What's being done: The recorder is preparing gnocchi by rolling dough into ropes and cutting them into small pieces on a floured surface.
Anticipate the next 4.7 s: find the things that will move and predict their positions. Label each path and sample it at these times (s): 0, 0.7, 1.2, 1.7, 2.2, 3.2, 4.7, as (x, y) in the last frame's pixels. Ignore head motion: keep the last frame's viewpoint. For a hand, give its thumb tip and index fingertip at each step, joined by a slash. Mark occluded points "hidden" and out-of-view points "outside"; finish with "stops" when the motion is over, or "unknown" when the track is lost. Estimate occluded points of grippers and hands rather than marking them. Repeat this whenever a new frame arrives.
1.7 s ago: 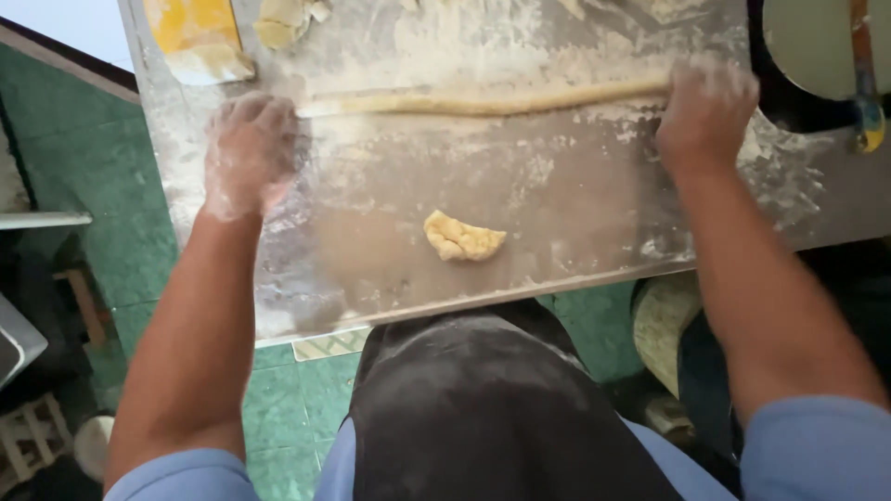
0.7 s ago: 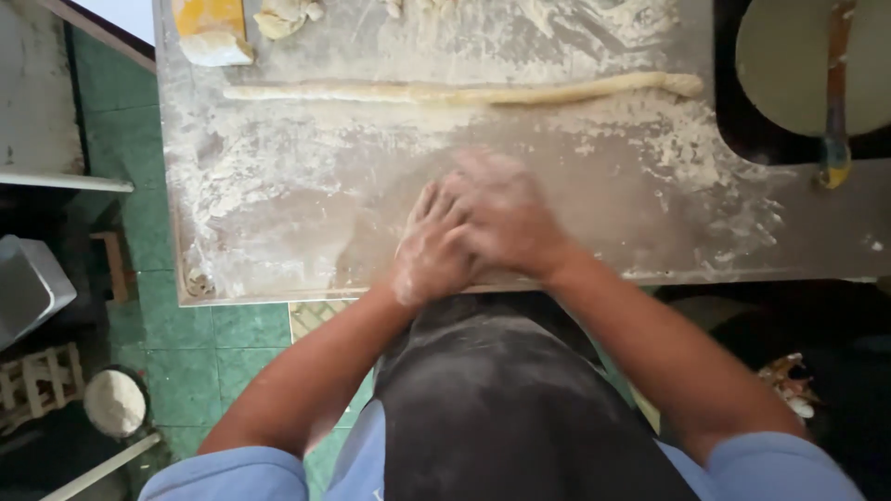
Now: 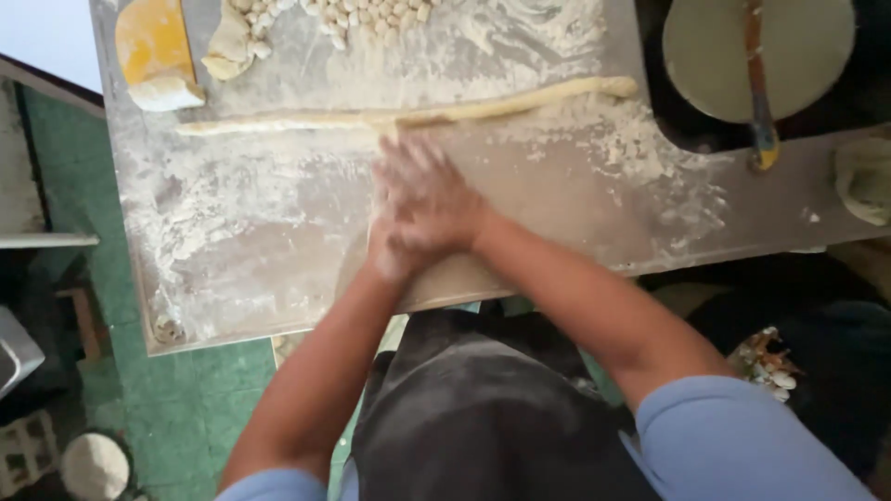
yellow dough piece: hidden (431, 223) (435, 210) (446, 208) (446, 212) (448, 221) (472, 177)
left hand: (443, 223)/(432, 192) (455, 236)/(444, 180) (441, 217)/(437, 158) (454, 218)/(424, 151) (430, 195)/(403, 149) (427, 201)/(404, 155) (471, 142)/(448, 112)
right hand: (390, 238)/(375, 174) (420, 231)/(432, 166) (429, 214)/(441, 153) (442, 213)/(449, 143) (443, 231)/(457, 155) (468, 239)/(467, 176) (514, 217)/(527, 146)

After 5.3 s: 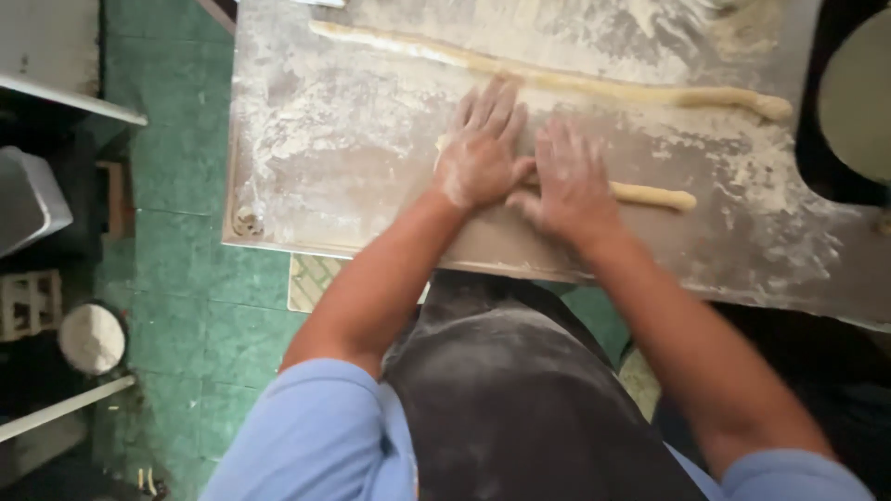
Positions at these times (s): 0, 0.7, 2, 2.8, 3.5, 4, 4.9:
yellow dough piece: (557, 181) (549, 200) (534, 181) (547, 183) (542, 195) (516, 189) (505, 193)
left hand: (532, 163)/(519, 107) (486, 203)/(473, 174) (492, 156)/(460, 88) (466, 150)/(436, 83) (438, 228)/(432, 171) (407, 228)/(397, 171) (577, 244)/(573, 181)
right hand: (511, 203)/(543, 136) (487, 238)/(506, 167) (471, 199)/(498, 129) (442, 208)/(461, 126) (457, 244)/(475, 168) (464, 250)/(476, 180) (577, 272)/(600, 196)

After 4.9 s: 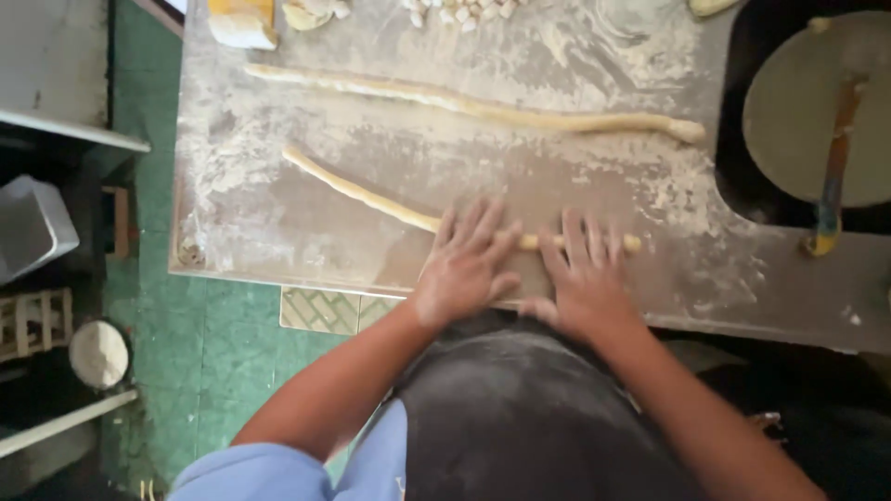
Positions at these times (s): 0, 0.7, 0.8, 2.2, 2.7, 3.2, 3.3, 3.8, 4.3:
yellow dough piece: (448, 227) (451, 247) (444, 260) (447, 239) (432, 253) (431, 235) (434, 260) (428, 256) (435, 215)
left hand: (520, 279)/(515, 216) (499, 247)/(486, 173) (497, 265)/(492, 188) (542, 297)/(543, 229) (337, 251)/(335, 234) (474, 239)/(460, 176) (472, 273)/(460, 200) (468, 264)/(458, 199) (470, 211)/(443, 135)
right hand: (523, 307)/(545, 230) (538, 297)/(559, 227) (533, 322)/(552, 249) (573, 296)/(609, 225) (557, 262)/(557, 247) (487, 262)/(503, 204) (479, 296)/(497, 231) (496, 301)/(513, 236) (507, 253)/(529, 184)

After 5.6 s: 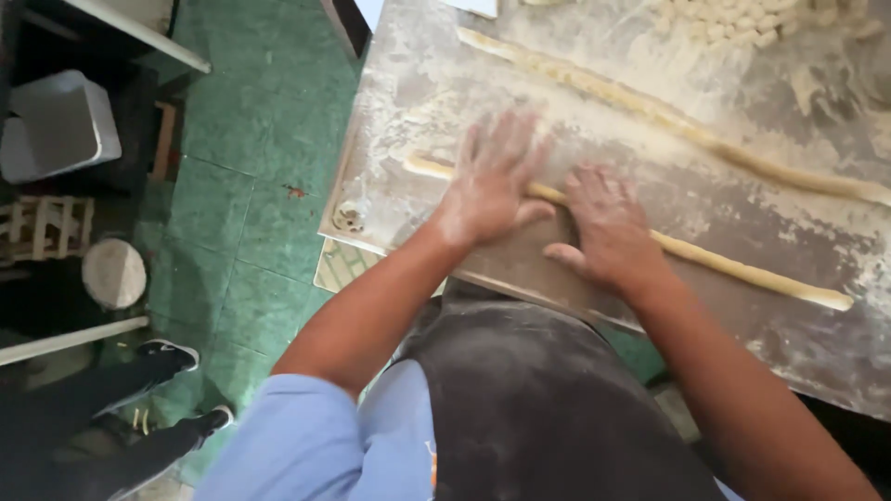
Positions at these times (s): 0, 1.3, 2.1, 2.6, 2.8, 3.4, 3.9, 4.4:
long floured dough rope: (682, 128) (682, 128) (708, 96) (772, 88) (743, 79) (652, 92) stops
yellow dough piece: (626, 230) (579, 206) (649, 185) (649, 185) (649, 185) (637, 195) (568, 193) (560, 202)
left hand: (546, 212)/(540, 136) (586, 245)/(608, 187) (858, 202)/(860, 191) outside outside (709, 243)/(729, 216) (705, 311)/(732, 249) (708, 284)/(723, 212)
right hand: (548, 252)/(575, 178) (662, 292)/(725, 241) outside outside outside/(879, 141) (865, 307)/(886, 284) (673, 308)/(722, 245) (665, 300)/(709, 248)

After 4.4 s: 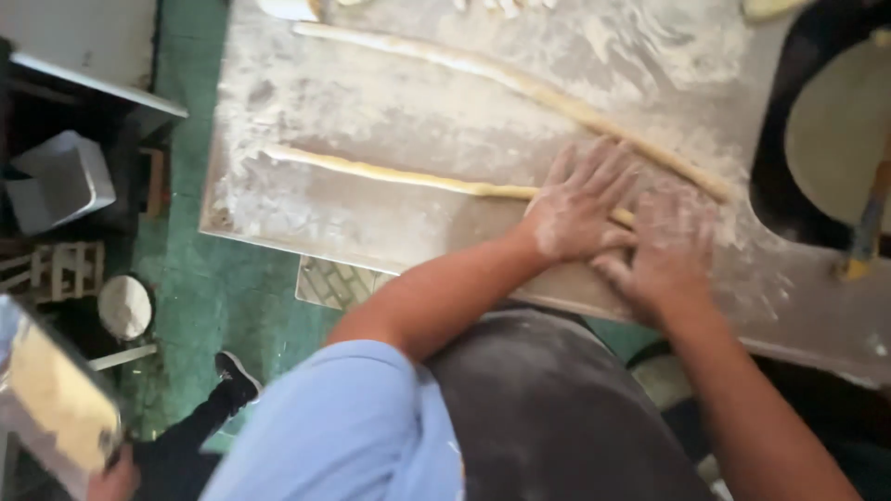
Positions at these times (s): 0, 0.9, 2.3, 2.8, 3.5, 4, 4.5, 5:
yellow dough piece: (480, 189) (512, 183) (527, 87) stops
left hand: (626, 251)/(631, 179) (409, 170)/(382, 115) (405, 212)/(396, 187) (397, 229)/(382, 203) (395, 219)/(382, 198) (379, 215)/(366, 196) (382, 207)/(373, 189) (384, 217)/(374, 203)
right hand: (591, 272)/(627, 216) (575, 244)/(616, 180) unknown

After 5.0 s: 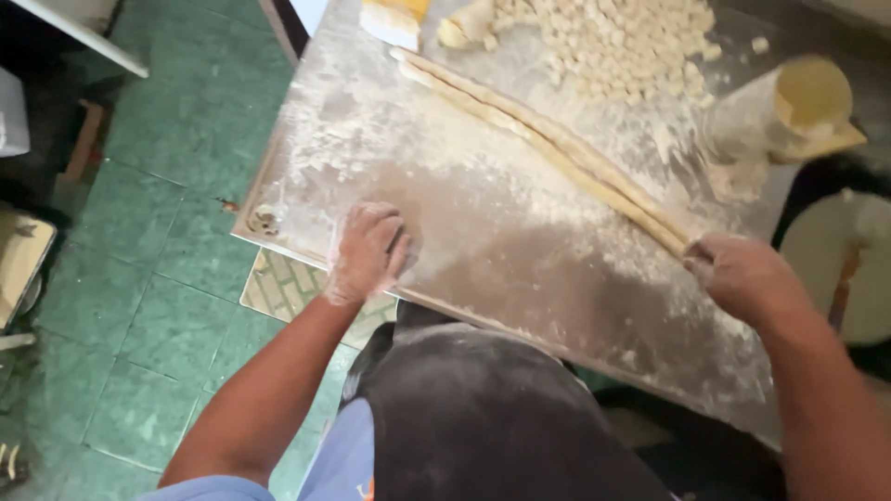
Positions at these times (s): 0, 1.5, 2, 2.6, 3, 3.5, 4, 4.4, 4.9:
small pale dough lump: (466, 24) hidden (614, 277) (550, 235) (562, 215) (542, 229) (527, 241) (522, 253) (533, 253)
left hand: (405, 239)/(400, 224) (507, 282)/(501, 251) (467, 320)/(447, 291) (346, 381)/(338, 353) (553, 292)/(590, 255) (557, 278)/(571, 220) (559, 272)/(573, 201) (552, 305)/(567, 237) (563, 283)/(581, 244)
right hand: (696, 265)/(694, 258) (516, 128)/(510, 122) (589, 221)/(588, 211) (523, 250)/(548, 241) (575, 296)/(598, 266) (638, 322)/(652, 319) (648, 315)/(663, 316) (657, 316)/(668, 317) (646, 257)/(648, 257)

